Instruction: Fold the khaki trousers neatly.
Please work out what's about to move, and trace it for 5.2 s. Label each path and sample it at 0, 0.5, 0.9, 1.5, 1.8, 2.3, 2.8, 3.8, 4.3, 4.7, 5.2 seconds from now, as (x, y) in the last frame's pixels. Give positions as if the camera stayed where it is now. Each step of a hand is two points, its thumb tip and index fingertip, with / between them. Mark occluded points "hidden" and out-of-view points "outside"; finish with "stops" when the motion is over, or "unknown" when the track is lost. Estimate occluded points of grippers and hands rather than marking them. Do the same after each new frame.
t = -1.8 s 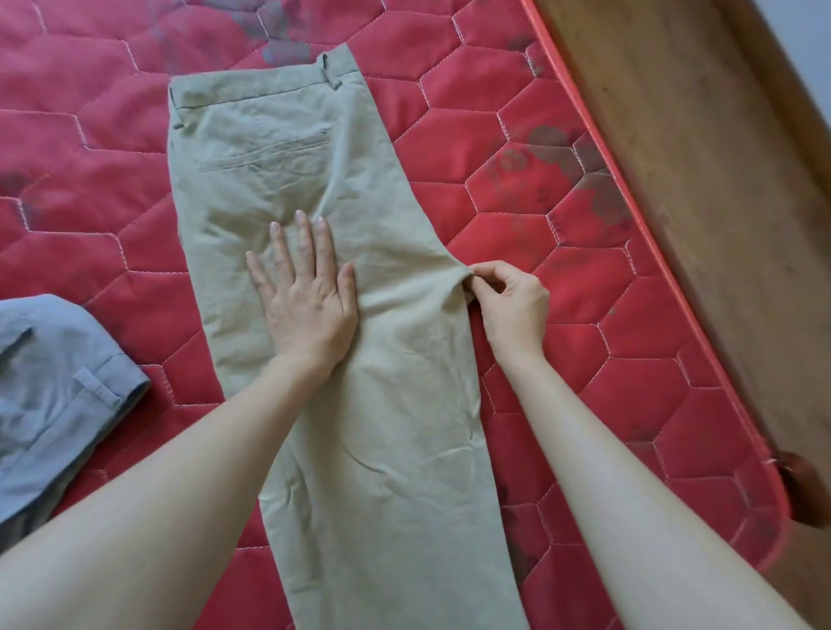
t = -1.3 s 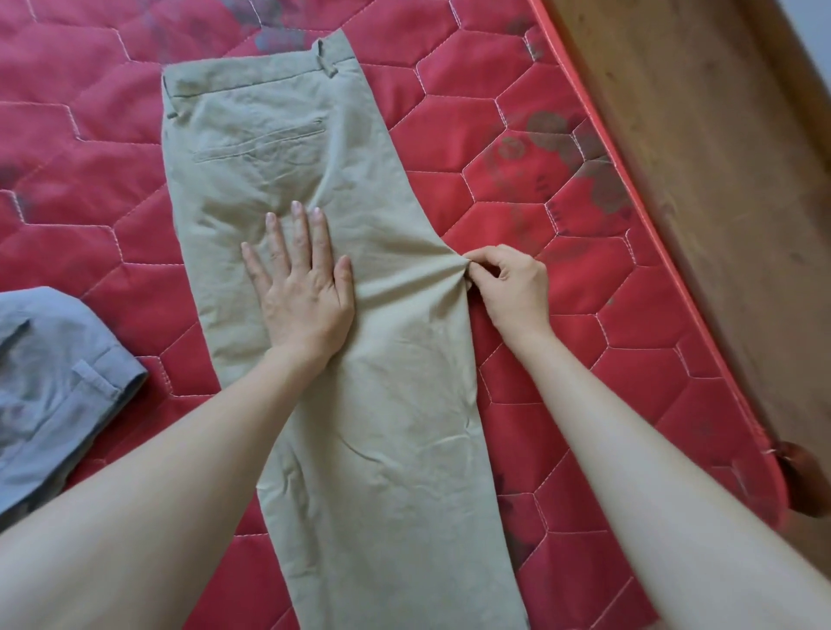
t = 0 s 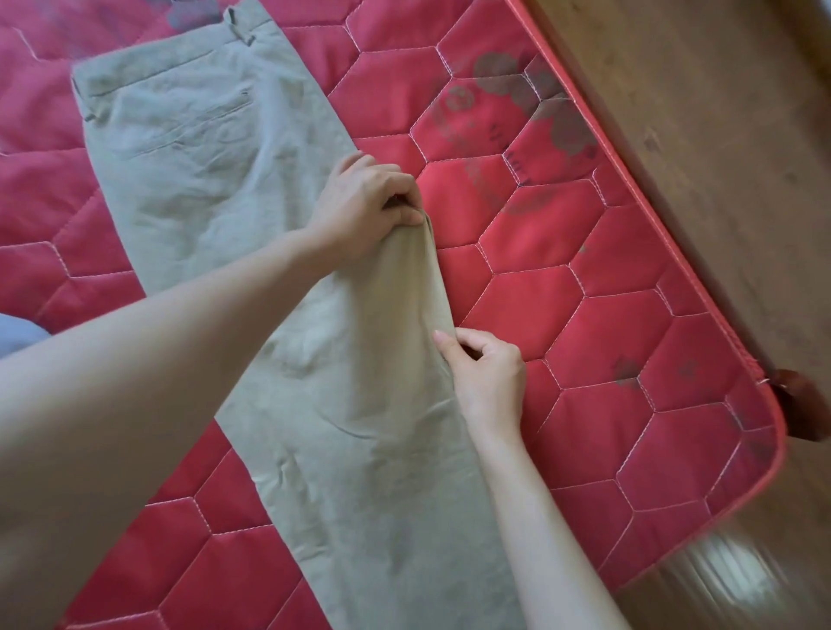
khaki trousers: (344, 377) (349, 383) (362, 367) (343, 398) (356, 413) (365, 419) (366, 413) (283, 219) (238, 130) (248, 150) (237, 144)
left hand: (421, 208)/(412, 204) (333, 262)/(325, 217) (325, 279)/(309, 226) (349, 567)/(302, 522) (307, 536)/(284, 527) (320, 552)/(317, 556) (259, 382)/(190, 355) (78, 57)/(31, 12) outside outside (208, 222)/(165, 178)
right hand: (440, 329)/(439, 336) (372, 276)/(370, 228) (445, 261)/(460, 218) (477, 458)/(480, 411) (476, 427)/(466, 433) (490, 460)/(506, 474) (394, 297)/(401, 239) outside outside outside (344, 125)/(349, 82)

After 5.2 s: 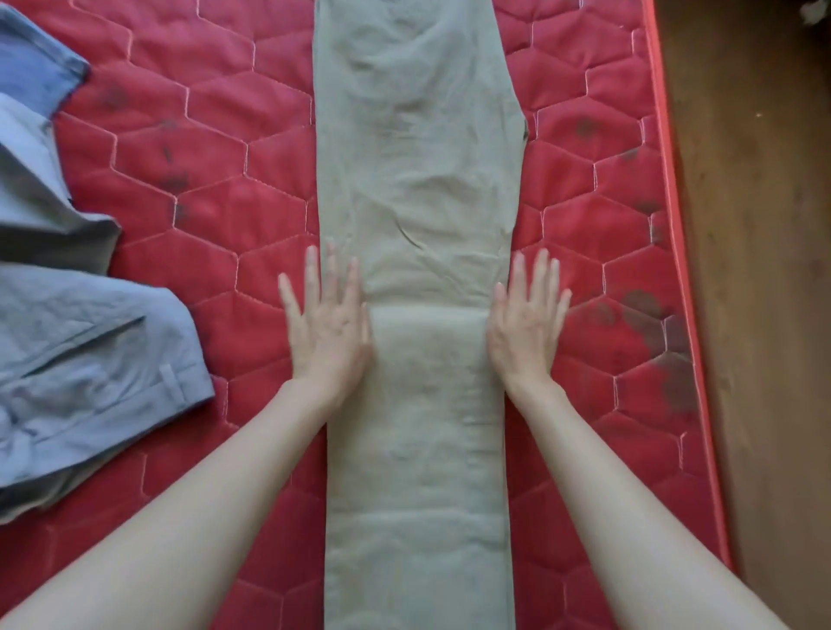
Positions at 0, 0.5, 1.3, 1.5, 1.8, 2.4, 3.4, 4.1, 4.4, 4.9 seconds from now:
khaki trousers: (415, 260) (414, 390) (433, 603) (429, 580) (434, 601) (435, 594) (422, 568) (413, 436) (414, 428) (413, 397)
left hand: (358, 305)/(348, 256) (350, 575)/(344, 514) outside outside outside outside outside (379, 480)/(369, 431) (368, 513)/(351, 456) (378, 507)/(372, 450)
right hand: (503, 289)/(523, 258) (495, 529)/(515, 482) outside outside outside outside outside (401, 489)/(400, 441) (479, 502)/(503, 461) (476, 404)/(495, 362)

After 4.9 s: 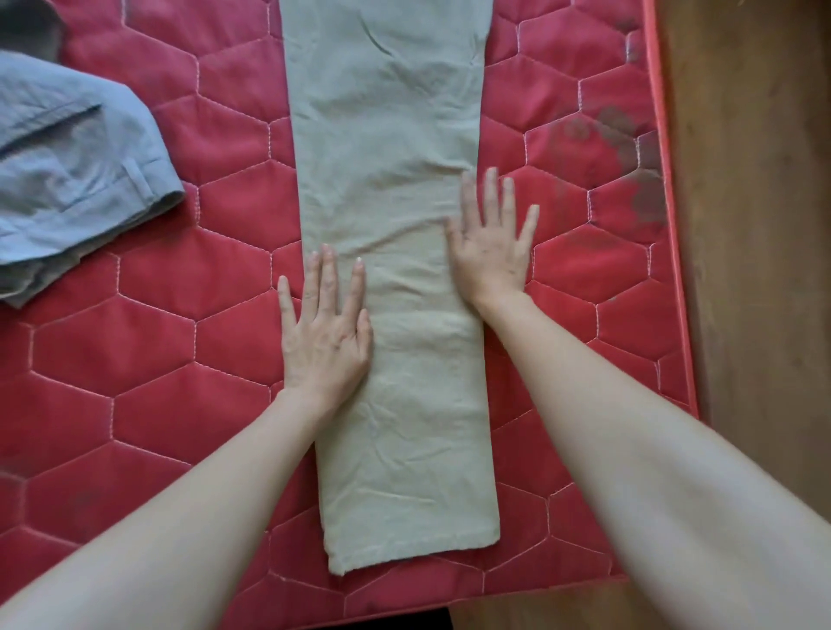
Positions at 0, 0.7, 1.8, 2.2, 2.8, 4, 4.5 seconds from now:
khaki trousers: (390, 195) (393, 217) (383, 166) (378, 122) outside (390, 257) (386, 227)
left hand: (360, 312)/(351, 260) (332, 375)/(342, 333) unknown
right hand: (454, 220)/(471, 180) (504, 318)/(503, 278) (438, 261)/(414, 271) (452, 254)/(436, 262) (457, 115)/(452, 153) (470, 353)/(431, 325) (445, 170)/(469, 156)

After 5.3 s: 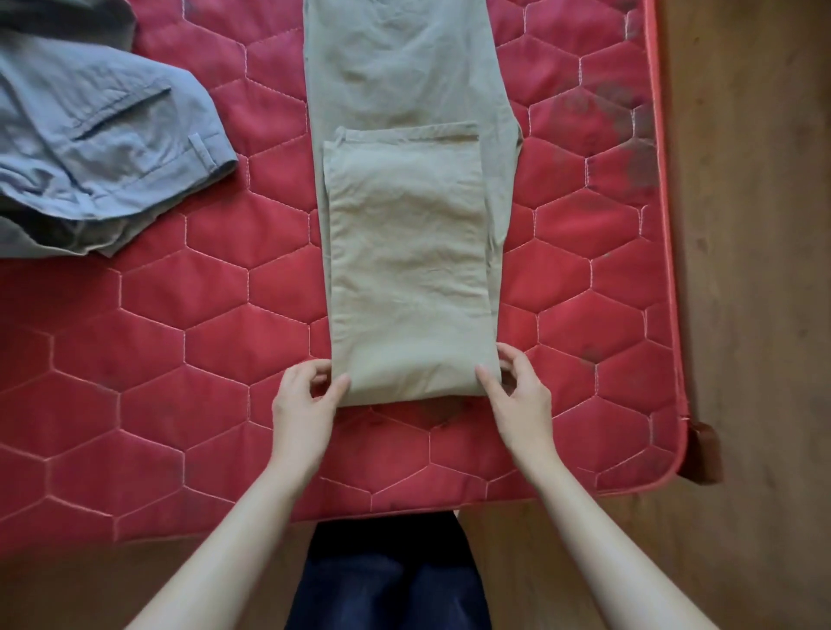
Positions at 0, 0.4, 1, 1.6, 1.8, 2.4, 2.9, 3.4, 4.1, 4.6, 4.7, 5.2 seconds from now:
khaki trousers: (409, 201) (414, 231) (408, 250) (407, 252) (406, 250) (404, 231) (403, 221) (396, 215) (408, 214) (408, 216) (407, 214) (406, 205)
left hand: (346, 377)/(345, 366) (345, 395)/(327, 375) (346, 400)/(323, 377) (369, 388)/(380, 348) (391, 375)/(381, 335) (392, 258)/(378, 215) (358, 209)/(331, 199) (335, 209)/(330, 207) (359, 209)/(359, 194) (362, 205)/(355, 196) (361, 201)/(352, 195) (359, 178)/(356, 174)
right hand: (476, 368)/(486, 346) (487, 384)/(494, 382) (479, 390)/(483, 388) (433, 371)/(432, 334) (415, 369)/(421, 329) (418, 245)/(426, 205) (442, 203)/(466, 192) (424, 196)/(437, 187) (448, 190)/(458, 193) (452, 186)/(460, 191) (453, 184)/(460, 185) (469, 181)/(471, 175)

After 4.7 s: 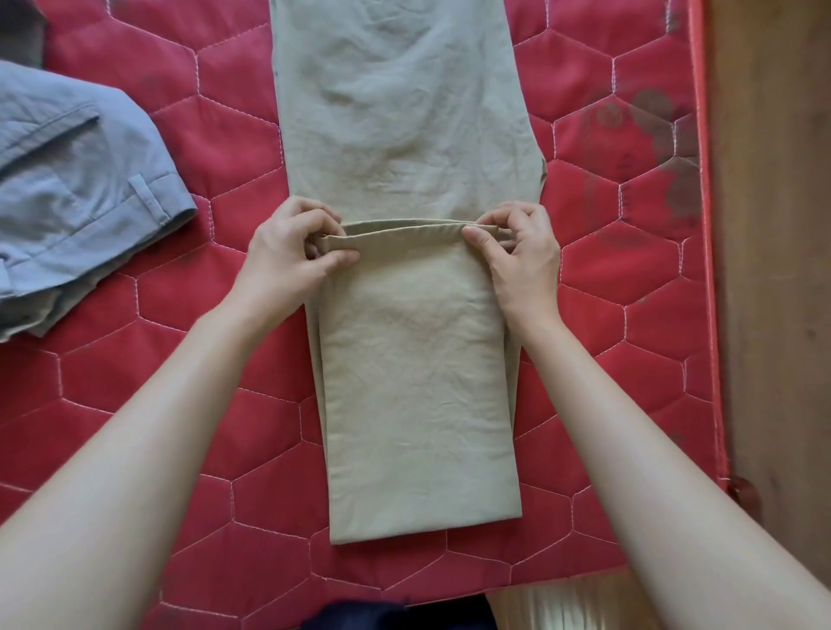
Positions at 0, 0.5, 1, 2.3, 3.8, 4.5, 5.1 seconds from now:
khaki trousers: (413, 266) (411, 255) (406, 252) (405, 253) (412, 313) (415, 340) (512, 586)
left hand: (355, 254)/(344, 246) (351, 225)/(348, 223) (323, 204)/(316, 196) (378, 284)/(363, 235) (387, 475)/(371, 427) (358, 483)/(384, 462) outside
right hand: (467, 228)/(475, 228) (485, 222)/(487, 214) (458, 203)/(463, 198) (396, 238)/(408, 189) (450, 462)/(457, 415) (479, 468)/(459, 456) outside

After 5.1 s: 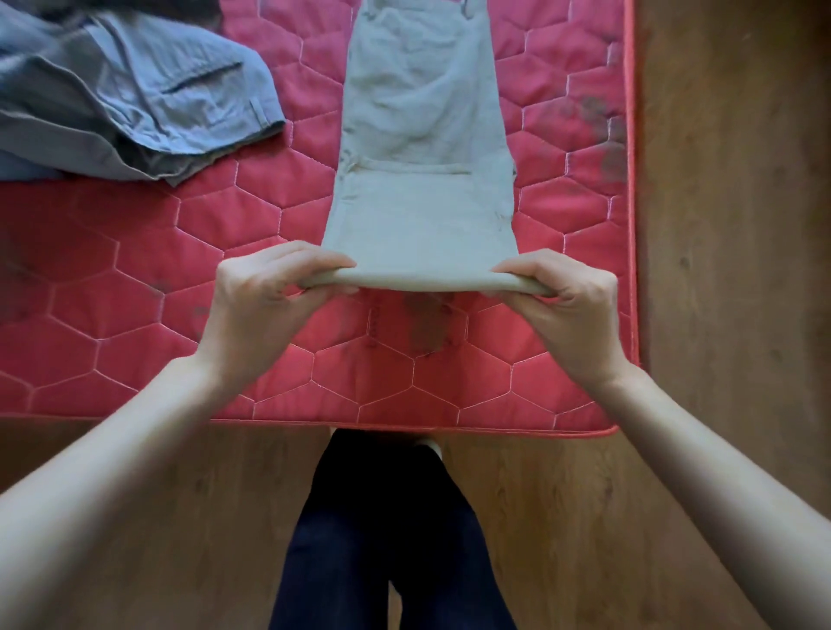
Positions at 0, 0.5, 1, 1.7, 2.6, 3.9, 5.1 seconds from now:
khaki trousers: (422, 175) (432, 170) (424, 120) (421, 171) (416, 157) (421, 174) (455, 131)
left hand: (350, 282)/(344, 259) (371, 237)/(358, 200) (368, 25)/(367, 6) (408, 100)/(409, 69) (382, 219)/(373, 187) (409, 104)/(408, 73) (377, 108)/(361, 54)
right hand: (489, 279)/(498, 274) (521, 232)/(528, 216) (461, 21)/(471, 9) (417, 80)/(423, 57) (481, 211)/(501, 187) (420, 231)/(472, 227) (534, 128)/(561, 79)

